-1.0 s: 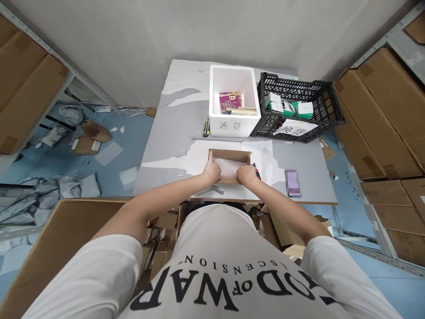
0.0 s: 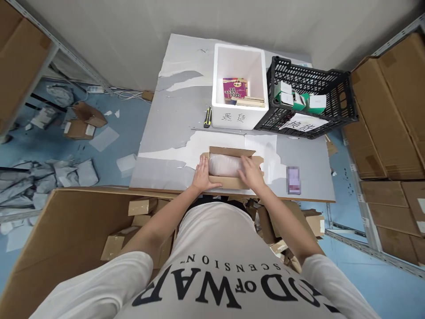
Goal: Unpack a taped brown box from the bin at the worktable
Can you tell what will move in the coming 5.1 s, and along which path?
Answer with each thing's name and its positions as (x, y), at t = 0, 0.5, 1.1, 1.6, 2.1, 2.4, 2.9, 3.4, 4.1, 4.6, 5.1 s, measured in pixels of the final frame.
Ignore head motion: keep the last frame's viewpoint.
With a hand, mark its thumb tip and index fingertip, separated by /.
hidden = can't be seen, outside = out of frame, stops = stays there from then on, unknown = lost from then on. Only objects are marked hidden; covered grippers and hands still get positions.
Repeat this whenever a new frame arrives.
brown cardboard box: (232, 168) (225, 162) (223, 160) (230, 165) (234, 175) stops
white foam wrapping sheet: (226, 165) (227, 164) (225, 166) (223, 162) (231, 155) (233, 154) (232, 160) (195, 123) (169, 178) stops
peach-colored book: hidden (221, 164) (217, 163) (224, 165) (235, 166) (238, 164) (243, 170) (248, 163) (249, 162) (248, 160) (254, 169)
left hand: (222, 185)/(207, 158) (222, 182)/(207, 157) (222, 183)/(206, 158) (222, 181)/(207, 157) (230, 174)/(232, 160) (227, 167)/(228, 160) (231, 164)/(234, 159) (183, 137)/(183, 139) (176, 159)/(164, 154) (230, 177)/(236, 175) (228, 184)/(235, 185)
right hand: (238, 170)/(240, 157) (228, 172)/(236, 161) (224, 166)/(229, 163) (229, 165)/(228, 162) (237, 158)/(235, 153) (243, 151)/(241, 152) (241, 173)/(241, 170) (248, 168)/(247, 163) (247, 168)/(246, 162) (247, 167)/(245, 159) (268, 152)/(260, 141)

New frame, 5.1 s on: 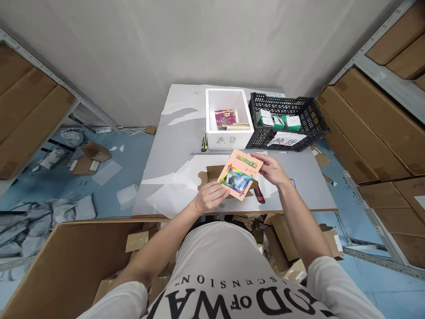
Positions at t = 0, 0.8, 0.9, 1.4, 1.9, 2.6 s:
peach-colored book: (240, 175) (235, 166) (236, 165) (239, 172) (239, 171) (236, 170)
left hand: (225, 196)/(231, 196) (225, 184)/(223, 184) (225, 183)/(224, 184) (235, 192)/(232, 191) (235, 191)/(234, 193) (230, 184)/(230, 183)
right hand: (254, 164)/(248, 156) (253, 152)/(248, 150) (250, 151)/(246, 146) (245, 154)/(245, 154) (247, 152)/(241, 153) (244, 149)/(241, 149)

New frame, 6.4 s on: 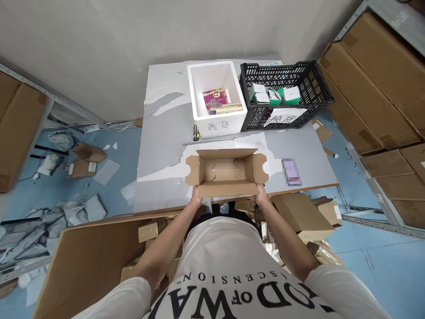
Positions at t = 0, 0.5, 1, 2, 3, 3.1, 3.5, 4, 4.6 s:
brown cardboard box: (226, 173) (221, 163) (221, 162) (219, 166) (222, 168) stops
white foam wrapping sheet: (207, 203) (207, 203) (207, 203) (207, 203) (213, 196) (214, 196) (214, 191) (210, 187) (209, 189)
red and black utility knife: (252, 176) (252, 176) (252, 176) (252, 176) (252, 176) (252, 176) (249, 167) (246, 168) (184, 158)

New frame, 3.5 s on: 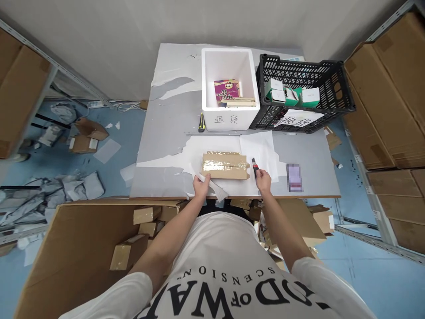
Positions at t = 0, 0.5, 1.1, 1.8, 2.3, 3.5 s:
white foam wrapping sheet: (215, 190) (211, 185) (210, 187) (210, 185) (214, 184) (225, 186)
red and black utility knife: (256, 170) (248, 168) (134, 143) (147, 151) (158, 137) (277, 167)
right hand: (255, 172)/(254, 172) (255, 181)/(258, 175) (231, 168)/(224, 160) (228, 169)/(214, 165) (229, 166)/(216, 164) (265, 183)/(264, 171)

